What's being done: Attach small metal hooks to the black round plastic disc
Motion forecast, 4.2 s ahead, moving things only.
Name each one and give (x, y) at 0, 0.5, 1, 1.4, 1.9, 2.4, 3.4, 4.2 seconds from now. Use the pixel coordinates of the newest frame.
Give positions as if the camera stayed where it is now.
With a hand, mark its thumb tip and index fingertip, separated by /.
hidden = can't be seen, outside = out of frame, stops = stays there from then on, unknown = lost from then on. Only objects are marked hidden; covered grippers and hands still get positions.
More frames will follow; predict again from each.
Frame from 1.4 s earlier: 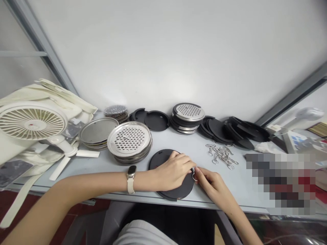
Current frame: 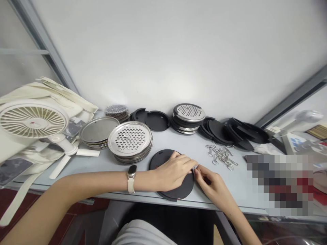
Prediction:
left hand: (188, 171)/(198, 170) (189, 172)/(198, 172) (188, 172)/(197, 173) (189, 170)/(196, 168) (190, 172)/(195, 172) (191, 171)/(196, 170) (191, 171)/(192, 171) (191, 171)/(192, 171)

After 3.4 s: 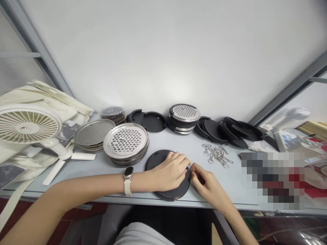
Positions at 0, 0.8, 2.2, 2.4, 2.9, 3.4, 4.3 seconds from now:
left hand: (187, 171)/(188, 170) (187, 171)/(188, 171) (186, 170)/(192, 171) (186, 170)/(191, 171) (185, 170)/(190, 172) (188, 170)/(191, 169) (189, 171)/(195, 166)
right hand: (191, 172)/(196, 179) (191, 171)/(194, 178) (189, 165)/(195, 179) (190, 167)/(195, 180) (190, 170)/(195, 182) stops

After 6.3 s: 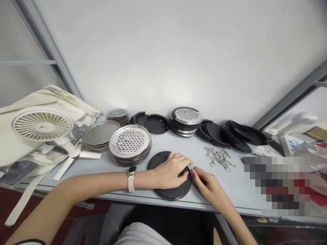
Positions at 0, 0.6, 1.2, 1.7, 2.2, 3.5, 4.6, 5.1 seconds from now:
right hand: (191, 172)/(198, 183) (191, 172)/(196, 183) (191, 172)/(194, 182) (191, 172)/(197, 183) (190, 173)/(194, 183) (192, 173)/(201, 185) (192, 173)/(197, 184) (189, 167)/(188, 177)

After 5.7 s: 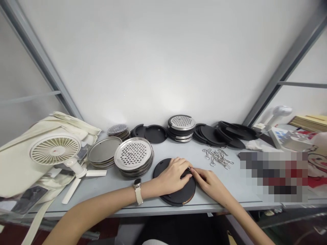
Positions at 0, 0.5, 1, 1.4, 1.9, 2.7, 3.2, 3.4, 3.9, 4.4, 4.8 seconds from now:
right hand: (191, 170)/(192, 181) (192, 173)/(193, 183) (193, 172)/(196, 184) stops

